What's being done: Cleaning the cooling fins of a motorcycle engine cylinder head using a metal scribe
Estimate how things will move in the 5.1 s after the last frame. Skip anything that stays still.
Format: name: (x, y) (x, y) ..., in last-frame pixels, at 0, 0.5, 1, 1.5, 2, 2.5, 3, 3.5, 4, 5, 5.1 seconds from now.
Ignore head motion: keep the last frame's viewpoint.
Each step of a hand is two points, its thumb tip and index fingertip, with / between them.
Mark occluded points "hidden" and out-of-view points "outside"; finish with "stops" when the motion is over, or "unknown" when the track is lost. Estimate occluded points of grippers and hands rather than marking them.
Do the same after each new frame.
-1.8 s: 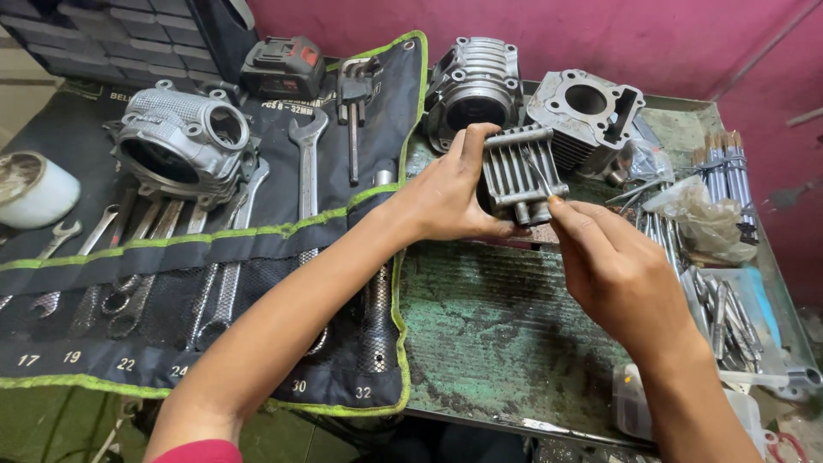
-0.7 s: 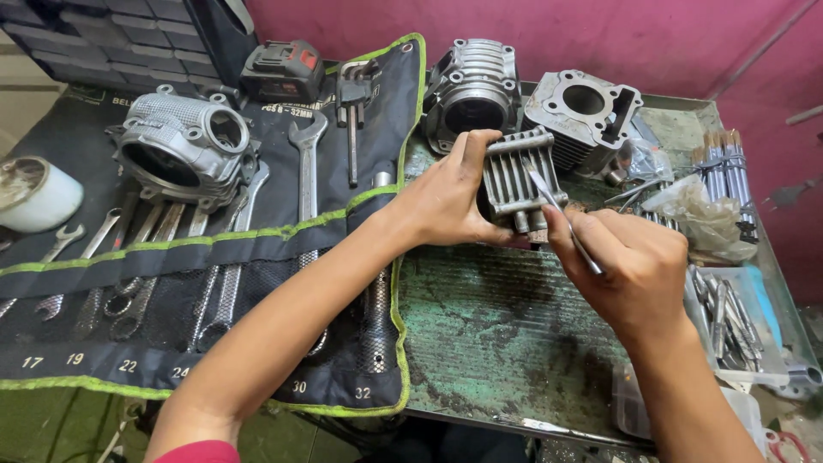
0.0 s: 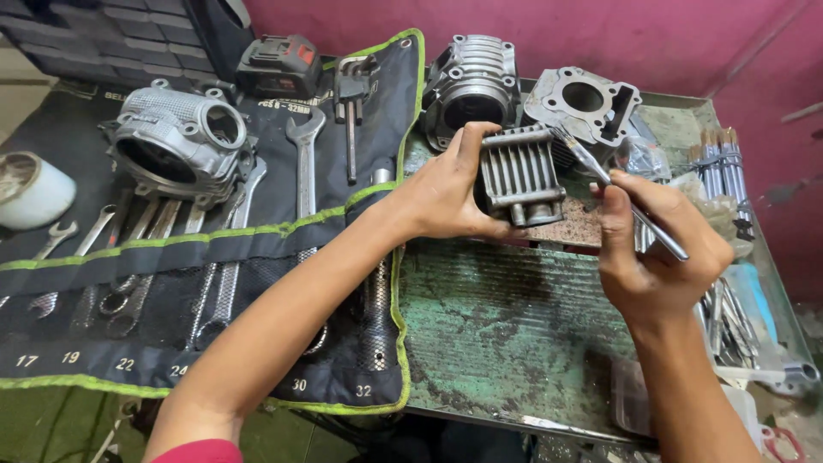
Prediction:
thin metal scribe tool: (621, 193) (583, 199) (565, 216) (578, 206) (556, 220) (589, 206) (580, 212) (552, 215) (562, 215) stops
right hand: (615, 189)/(617, 175) (576, 203)/(575, 186) (558, 224)/(551, 207) (576, 206)/(574, 202) (548, 216)/(550, 224) (592, 183)/(571, 208) (580, 194)/(586, 260) (543, 211)/(544, 208) (549, 210)/(553, 204) (548, 210)/(551, 197) (549, 209)/(548, 196)

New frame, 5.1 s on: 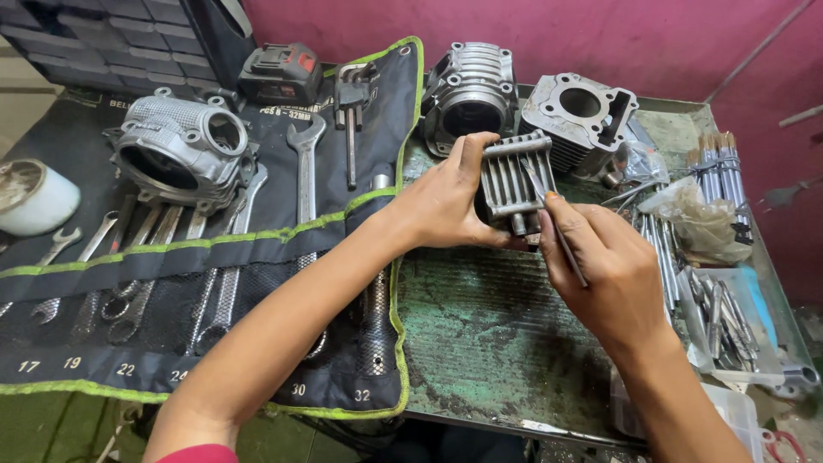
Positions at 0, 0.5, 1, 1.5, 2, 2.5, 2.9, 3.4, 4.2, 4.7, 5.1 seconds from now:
thin metal scribe tool: (556, 223) (559, 215) (558, 211) (577, 211) (697, 166) (596, 217) (583, 210) (559, 215) (581, 205) (526, 225) (536, 222)
right hand: (546, 214)/(545, 201) (557, 232)/(550, 194) (560, 234)/(549, 193) (575, 205)/(571, 233) (653, 213)/(632, 181) (588, 221)/(587, 189) (578, 215)/(572, 189) (555, 221)/(552, 196) (582, 196)/(579, 196) (521, 224)/(523, 215) (527, 221)/(529, 209)

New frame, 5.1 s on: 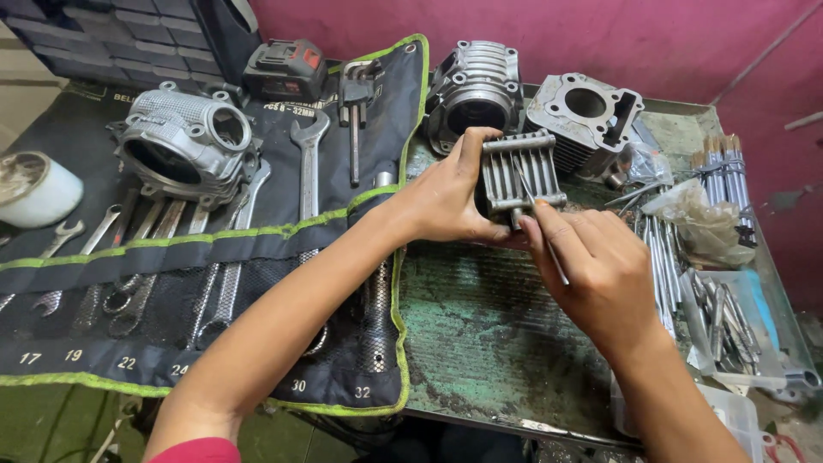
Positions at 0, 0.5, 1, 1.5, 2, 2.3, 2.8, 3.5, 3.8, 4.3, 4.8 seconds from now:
thin metal scribe tool: (540, 221) (548, 216) (555, 220) (549, 219) (557, 222) (553, 220) (552, 218) (555, 219) (575, 198) (585, 209) (561, 216)
right hand: (531, 220)/(534, 207) (538, 212)/(537, 205) (543, 215)/(554, 217) (543, 218)/(535, 212) (546, 213)/(564, 241) (543, 210)/(557, 233) (541, 220)/(548, 208) (541, 219)/(549, 222) (570, 199)/(579, 168) (571, 202)/(576, 179) (545, 210)/(547, 201)

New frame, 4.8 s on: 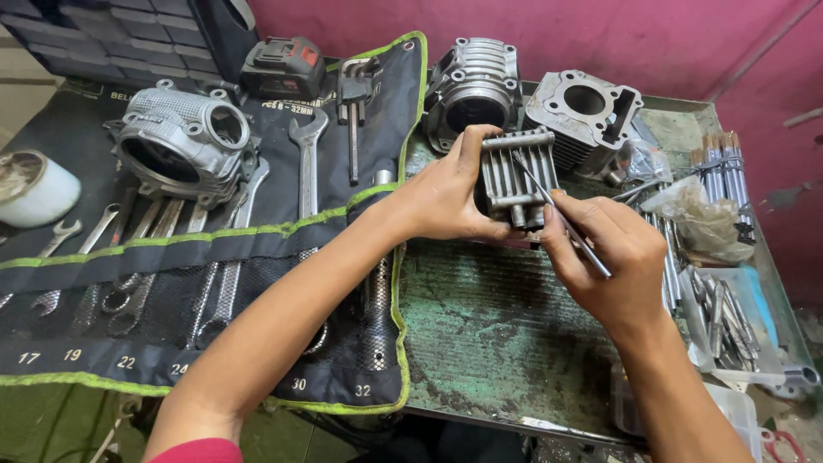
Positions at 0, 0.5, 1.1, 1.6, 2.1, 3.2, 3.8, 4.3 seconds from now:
thin metal scribe tool: (561, 213) (547, 219) (563, 220) (558, 217) (553, 219) (549, 222) (555, 214) (594, 191)
right hand: (544, 207)/(546, 198) (535, 213)/(532, 201) (550, 202)/(552, 240) (545, 196)/(548, 231) (539, 211)/(537, 208) (542, 214)/(537, 214) (543, 187)/(550, 225) (591, 150)/(570, 205)

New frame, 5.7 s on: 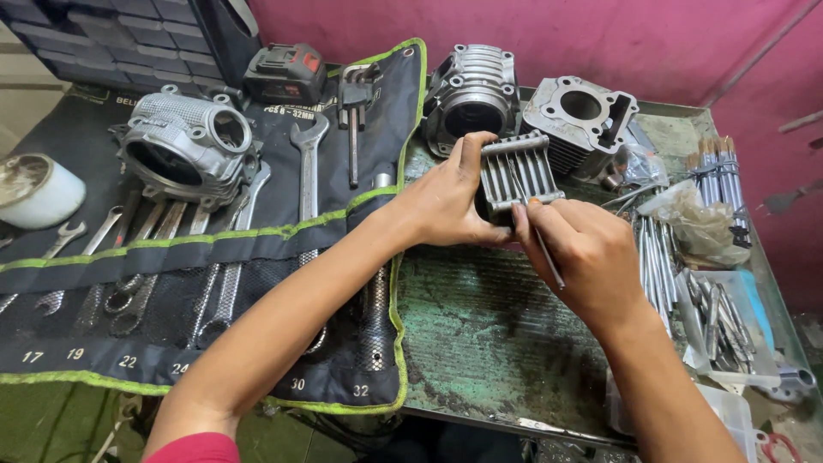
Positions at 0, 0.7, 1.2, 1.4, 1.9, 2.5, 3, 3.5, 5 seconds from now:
thin metal scribe tool: (536, 228) (561, 217) (614, 197) (611, 201) (615, 214) (558, 219) (539, 214) (534, 218) (533, 211)
right hand: (525, 208)/(529, 221) (535, 205)/(551, 224) (601, 175)/(600, 172) (594, 177)/(603, 153) (588, 198)/(600, 190) (545, 224)/(545, 203) (536, 216)/(529, 208) (532, 222)/(523, 215) (531, 211)/(536, 216)

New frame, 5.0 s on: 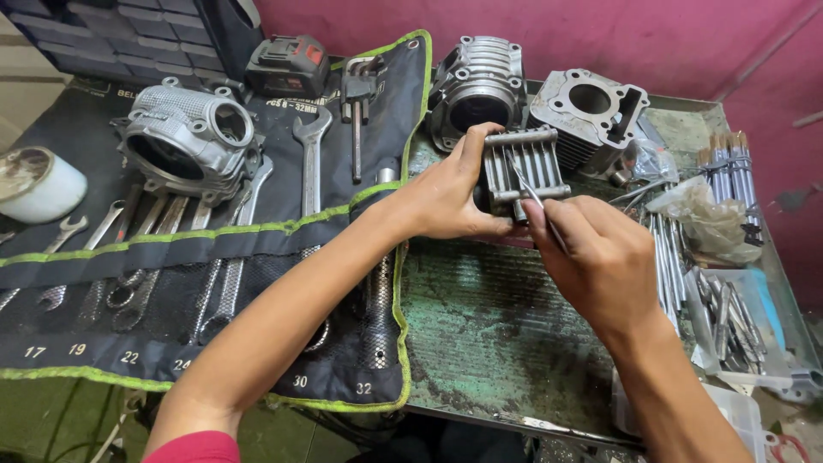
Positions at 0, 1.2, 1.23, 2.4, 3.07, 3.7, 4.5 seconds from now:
thin metal scribe tool: (540, 207) (534, 217) (533, 217) (520, 221) (555, 206) (536, 214) (544, 216)
right hand: (538, 207)/(543, 212) (522, 219)/(524, 212) (522, 219)/(525, 213) (517, 223)/(521, 220) (549, 187)/(551, 225) (532, 208)/(534, 209) (532, 214)/(533, 208)

